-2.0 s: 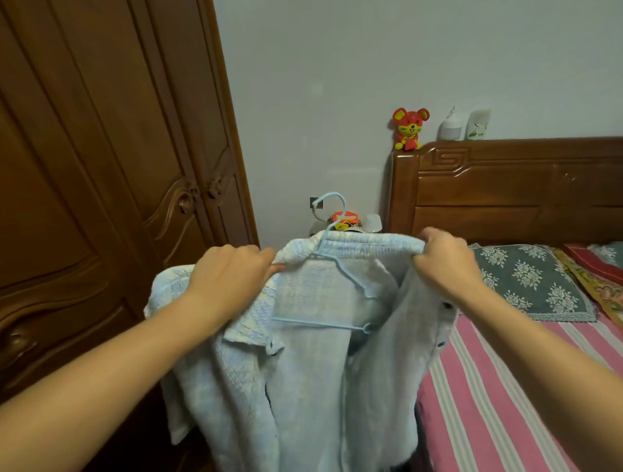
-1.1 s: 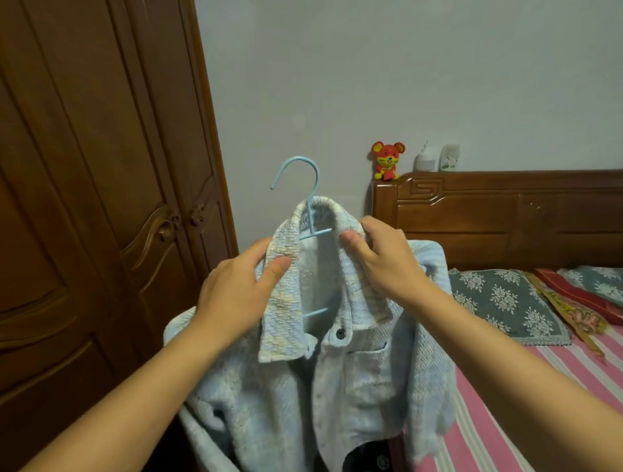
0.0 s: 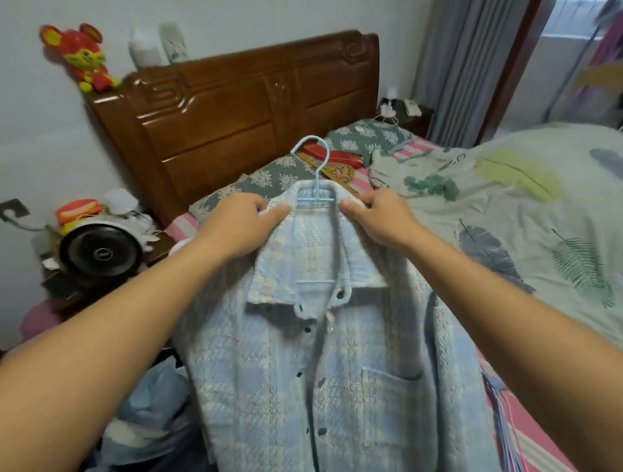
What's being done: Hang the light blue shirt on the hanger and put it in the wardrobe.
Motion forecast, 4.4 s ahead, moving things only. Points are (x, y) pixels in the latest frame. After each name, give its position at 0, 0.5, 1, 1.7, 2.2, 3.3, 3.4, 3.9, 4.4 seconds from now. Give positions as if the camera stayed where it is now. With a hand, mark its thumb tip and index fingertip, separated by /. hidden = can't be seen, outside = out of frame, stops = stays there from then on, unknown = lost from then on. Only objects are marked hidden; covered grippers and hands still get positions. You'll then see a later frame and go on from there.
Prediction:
light blue plaid shirt: (326, 350) (371, 364) (370, 366) (362, 358) (349, 363) (354, 358) stops
pale blue plastic hanger: (316, 199) (356, 268) stops
left hand: (287, 199)/(257, 224) (340, 430)/(346, 416) (344, 436)/(334, 439) (295, 459)/(291, 453) (339, 443)/(342, 441) (325, 426)/(330, 426) (330, 410)/(333, 407) (346, 409)/(341, 410) (342, 410)/(342, 404)
right hand: (341, 196)/(362, 217) (400, 406)/(401, 384) (388, 416)/(389, 413) (372, 443)/(367, 436) (358, 446)/(351, 436) (350, 420)/(347, 424) (343, 411)/(350, 408) (353, 419)/(360, 417) (348, 413)/(348, 408)

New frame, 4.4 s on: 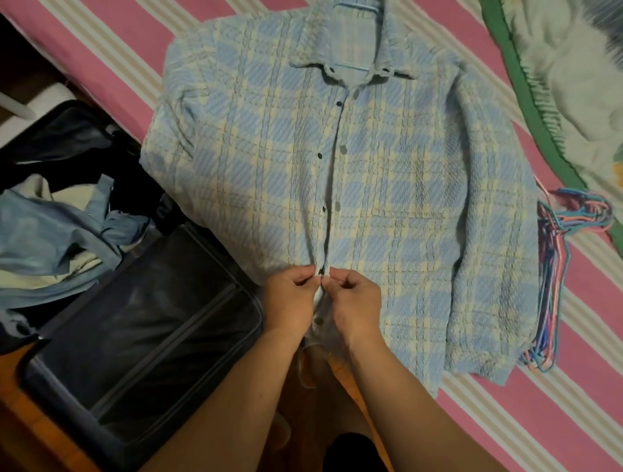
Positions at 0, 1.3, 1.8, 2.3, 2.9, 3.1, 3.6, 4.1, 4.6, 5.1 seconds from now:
light blue plaid shirt: (346, 190) (345, 188) (349, 195) (348, 190) (346, 190) (345, 186) (353, 175) (349, 165) (349, 171) (351, 172)
left hand: (316, 275)/(316, 264) (306, 278)/(321, 275) (311, 208)/(314, 209) (318, 211)/(320, 206) (312, 221)/(320, 224) (303, 175)/(309, 184) (350, 64)/(344, 56) (328, 151)/(326, 142) (332, 146)/(331, 139) (334, 148)/(334, 141)
right hand: (326, 278)/(327, 272) (320, 291)/(306, 282) (343, 221)/(343, 220) (329, 219)/(331, 209) (325, 219)/(318, 221) (356, 176)/(346, 171) (391, 81)/(384, 71) (334, 137)/(349, 141) (347, 150)/(348, 144) (342, 152)/(342, 144)

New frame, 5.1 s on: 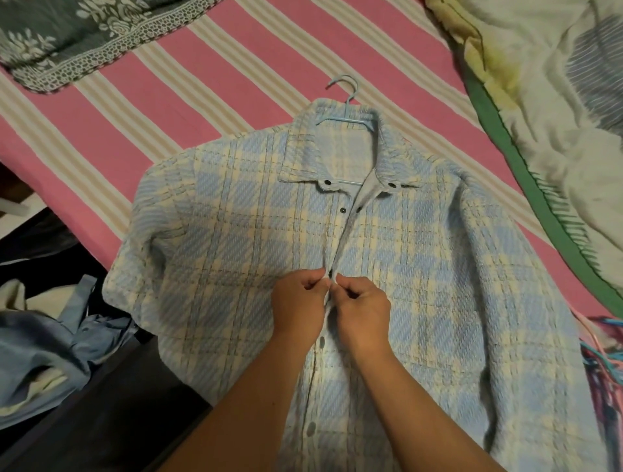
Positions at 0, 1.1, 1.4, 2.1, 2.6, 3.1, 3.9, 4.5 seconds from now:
light blue plaid shirt: (346, 307) (346, 281) (345, 274) (347, 268) (345, 266) (348, 270) (346, 268) (351, 266)
left hand: (324, 277)/(324, 268) (322, 207)/(330, 188) (340, 184)/(333, 196) (342, 185)/(341, 178) (342, 181)/(338, 177) (345, 181)/(343, 180) (348, 183)/(346, 182) (304, 168)/(309, 164)
right hand: (334, 282)/(332, 277) (378, 218)/(361, 207) (351, 206)/(350, 206) (344, 202)/(357, 190) (345, 201)/(347, 193) (352, 208)/(351, 203) (350, 205)/(355, 203) (398, 182)/(386, 172)

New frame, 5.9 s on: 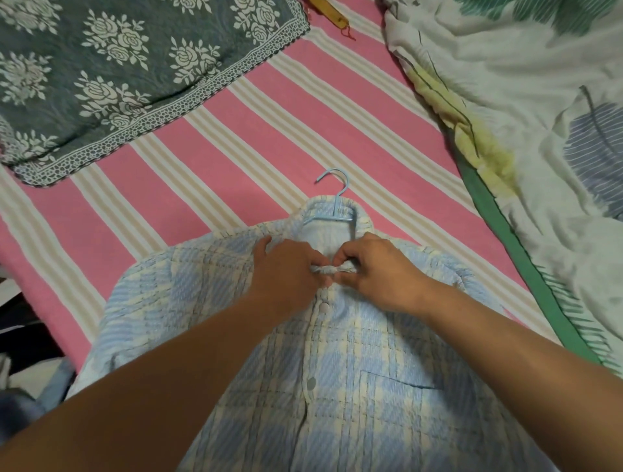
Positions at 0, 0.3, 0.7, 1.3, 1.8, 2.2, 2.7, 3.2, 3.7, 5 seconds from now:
light blue plaid shirt: (326, 365) (330, 363) (306, 432) hidden hidden hidden hidden hidden hidden hidden
pale blue plastic hanger: (334, 216) (335, 217) (306, 241) hidden hidden hidden hidden hidden hidden hidden
left hand: (331, 269)/(330, 274) (292, 322)/(314, 278) (193, 374)/(197, 318) unknown
right hand: (329, 277)/(330, 265) (364, 237)/(377, 224) (348, 267)/(380, 292) unknown

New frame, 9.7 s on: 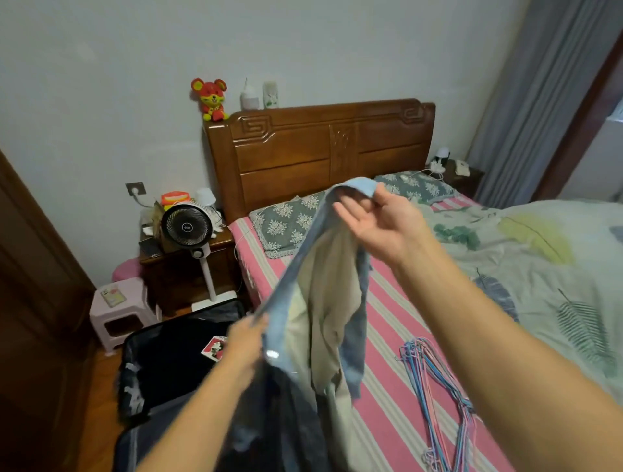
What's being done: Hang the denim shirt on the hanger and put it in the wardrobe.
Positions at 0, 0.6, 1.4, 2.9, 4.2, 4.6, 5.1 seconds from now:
denim shirt with cream lining: (316, 316) (308, 384) (263, 351) (417, 364) (375, 357) (299, 326) (234, 312)
bunch of pink and blue hangers: (438, 404) (438, 404) (438, 404) (482, 412) (547, 441) (547, 441) hidden
teal blue plastic hanger: hidden hidden hidden hidden (516, 388) (398, 279) (307, 273)
left hand: (268, 320)/(274, 323) (222, 319)/(211, 306) (219, 309)/(224, 312) (407, 344)/(411, 349) (365, 313)/(367, 320) (277, 243)/(270, 250) (214, 200)/(208, 206)
right hand: (376, 190)/(357, 190) (414, 300)/(401, 295) (351, 327)/(346, 324) (497, 459)/(495, 466) (466, 401)/(470, 385) (398, 273)/(391, 287) (313, 259)/(304, 271)

